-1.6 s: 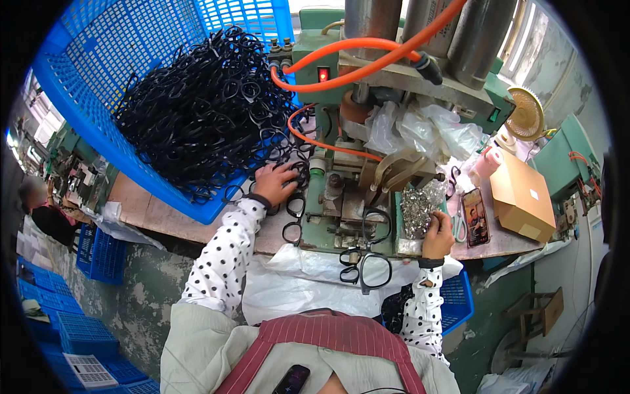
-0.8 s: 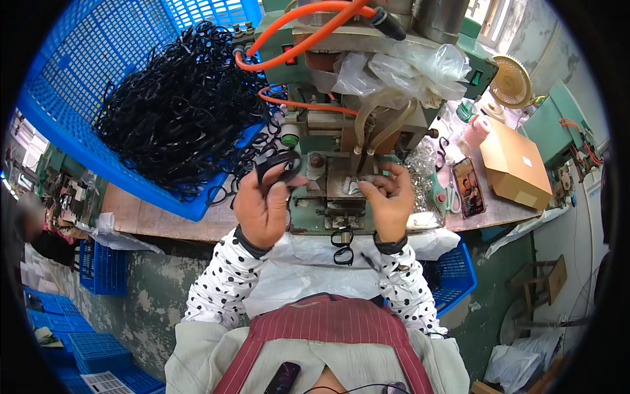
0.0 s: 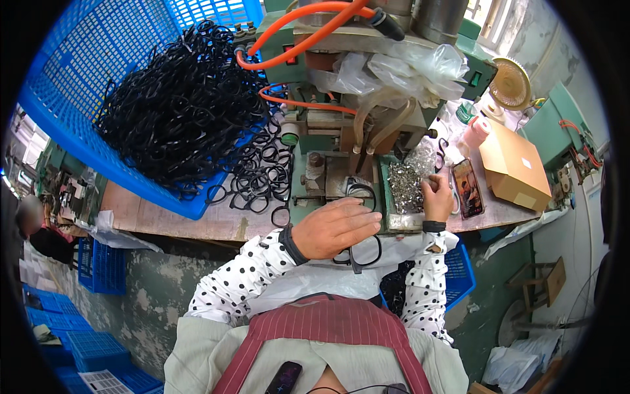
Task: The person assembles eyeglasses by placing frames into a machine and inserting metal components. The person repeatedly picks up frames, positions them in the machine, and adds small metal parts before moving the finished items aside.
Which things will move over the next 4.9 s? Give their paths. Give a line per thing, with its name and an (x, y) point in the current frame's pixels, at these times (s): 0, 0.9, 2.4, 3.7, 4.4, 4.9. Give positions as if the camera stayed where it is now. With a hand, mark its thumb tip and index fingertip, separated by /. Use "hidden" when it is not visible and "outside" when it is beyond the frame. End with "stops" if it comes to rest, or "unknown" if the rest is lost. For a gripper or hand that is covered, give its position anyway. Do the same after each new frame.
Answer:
black eyeglass frame: hidden hidden (301, 145) (362, 227) stops
left hand: (357, 233)/(377, 225) (282, 158)/(273, 154) (296, 150)/(299, 141) (352, 233)/(377, 224) (262, 181)/(265, 176) (293, 191)/(296, 186)
right hand: (421, 182)/(430, 175) (418, 187)/(420, 183) (356, 175)/(377, 162) (414, 197)/(420, 197) (423, 191)/(425, 189) (405, 182)/(405, 176)

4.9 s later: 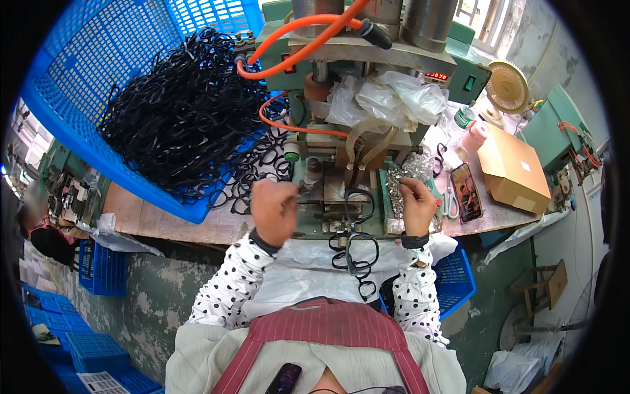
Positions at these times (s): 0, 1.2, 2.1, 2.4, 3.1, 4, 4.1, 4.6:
black eyeglass frame: (303, 201) (291, 154) (366, 228) (365, 229) (365, 229) (357, 228) (356, 232) hidden
black eyeglass frame: hidden hidden hidden hidden (261, 183) (295, 139) (296, 139) (362, 228)
left hand: (292, 196)/(295, 190) (297, 166)/(302, 151) (356, 256)/(373, 234) (281, 150)/(274, 145) (260, 177)/(257, 176) (291, 147)/(296, 141) (292, 148)/(297, 141) (354, 237)/(373, 227)
right hand: (403, 187)/(403, 181) (350, 182)/(370, 161) (416, 193)/(418, 191) (419, 192)/(419, 190) (411, 188)/(410, 183) (353, 182)/(374, 157) (353, 182)/(374, 157) (411, 183)/(424, 170)

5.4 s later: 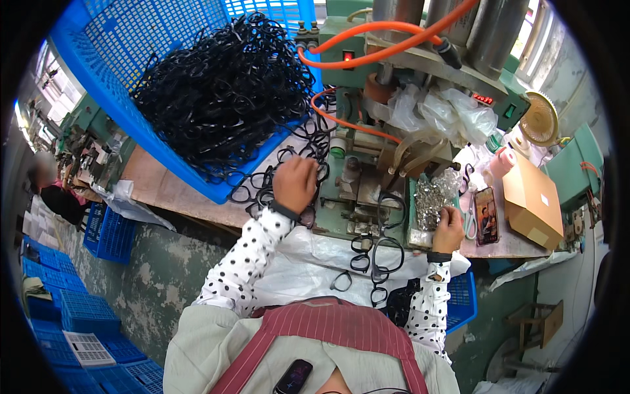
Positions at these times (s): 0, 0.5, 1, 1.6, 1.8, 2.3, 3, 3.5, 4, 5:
black eyeglass frame: hidden hidden (284, 168) (339, 174) (337, 137) (388, 233) (387, 234) (387, 234) (387, 234) hidden
black eyeglass frame: hidden hidden hidden hidden hidden hidden hidden (288, 161) (382, 203) (357, 142)
left hand: (316, 171)/(314, 168) (290, 163)/(288, 159) (282, 164)/(281, 169) (332, 174)/(333, 163) (337, 147)/(341, 139) (377, 240)/(401, 234) (345, 226)/(356, 218) (285, 168)/(290, 164) (369, 225)/(390, 218) (345, 161)/(352, 148)
right hand: (444, 210)/(446, 208) (442, 207)/(444, 206) (449, 206)/(450, 203) (402, 194)/(403, 186) (389, 189)/(404, 175) (430, 189)/(445, 180) (449, 209)/(450, 207) (448, 210)/(447, 206) (432, 193)/(435, 190) (388, 185)/(410, 171)

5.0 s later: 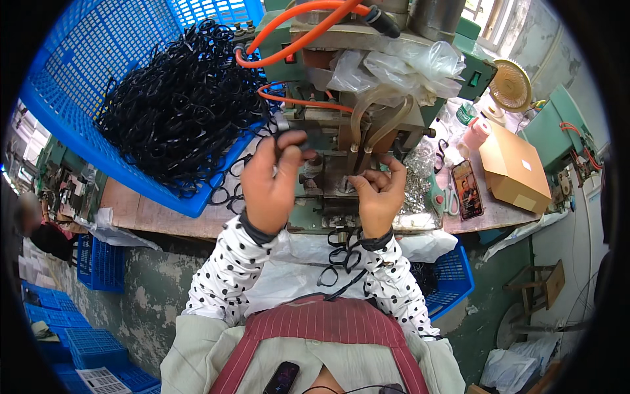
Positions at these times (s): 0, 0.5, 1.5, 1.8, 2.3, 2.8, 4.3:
black eyeglass frame: (288, 143) (353, 226) (353, 232) (353, 232) (353, 232) hidden hidden
black eyeglass frame: hidden hidden hidden (258, 169) (319, 212) (363, 226) (363, 227)
left hand: (301, 159)/(306, 144) (353, 232)/(375, 224) (265, 176)/(259, 170) (264, 169)/(252, 154) (311, 201)/(314, 189) (351, 232)/(372, 223) (260, 173)/(250, 159)
right hand: (354, 176)/(376, 158) (422, 199)/(427, 195) (423, 192)/(423, 187) (397, 184)/(396, 178) (358, 183)/(377, 159) (411, 179)/(424, 168) (410, 189)/(410, 184)

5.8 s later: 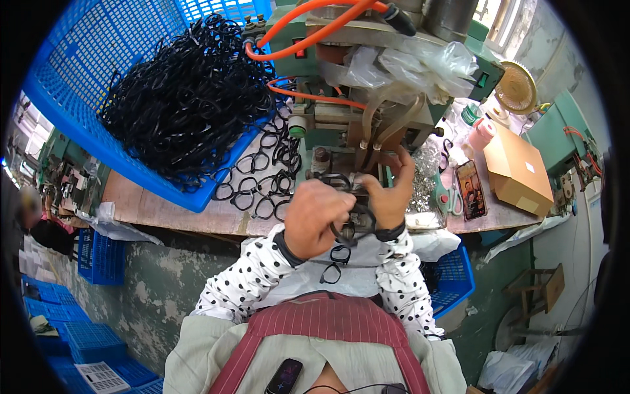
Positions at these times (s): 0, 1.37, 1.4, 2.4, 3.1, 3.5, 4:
black eyeglass frame: (346, 209) (361, 225) (361, 225) hidden hidden hidden hidden
black eyeglass frame: hidden hidden hidden (336, 225) (373, 226) stops
black eyeglass frame: hidden hidden hidden hidden (262, 201) (265, 208) (268, 215)
left hand: (342, 212)/(351, 201) (294, 154)/(289, 149) (292, 153)/(288, 147) (329, 210)/(336, 198) (363, 230)/(381, 221) (283, 203)/(276, 194) (262, 188)/(263, 189)
right hand: (362, 174)/(392, 150) (427, 192)/(428, 188) (427, 193)/(428, 188) (361, 175)/(384, 156) (417, 193)/(422, 189) (426, 188)/(428, 187) (422, 188)/(423, 184)

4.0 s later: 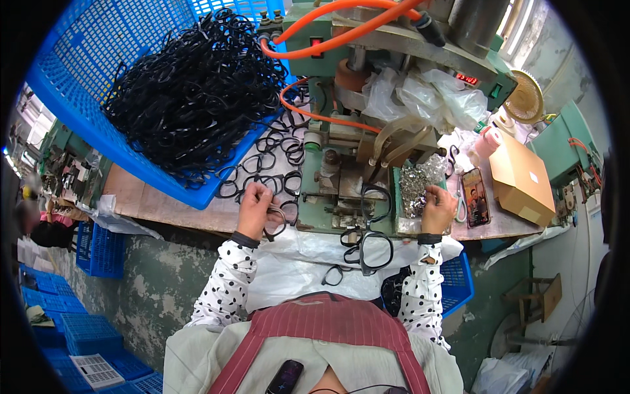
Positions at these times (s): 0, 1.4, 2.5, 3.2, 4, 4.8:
black eyeglass frame: (273, 215) (326, 163) (377, 229) (377, 229) (377, 229) hidden
black eyeglass frame: hidden hidden (259, 192) (261, 168) (349, 211) (375, 227)
left hand: (267, 187)/(268, 188) (323, 172)/(330, 156) (311, 216)/(314, 206) (262, 169)/(257, 168) (341, 220)/(357, 208) (364, 235)/(388, 226)
right hand: (428, 193)/(428, 189) (367, 177)/(389, 165) (430, 196)/(432, 193) (417, 191)/(418, 186) (370, 179)/(395, 158) (426, 189)/(435, 182)

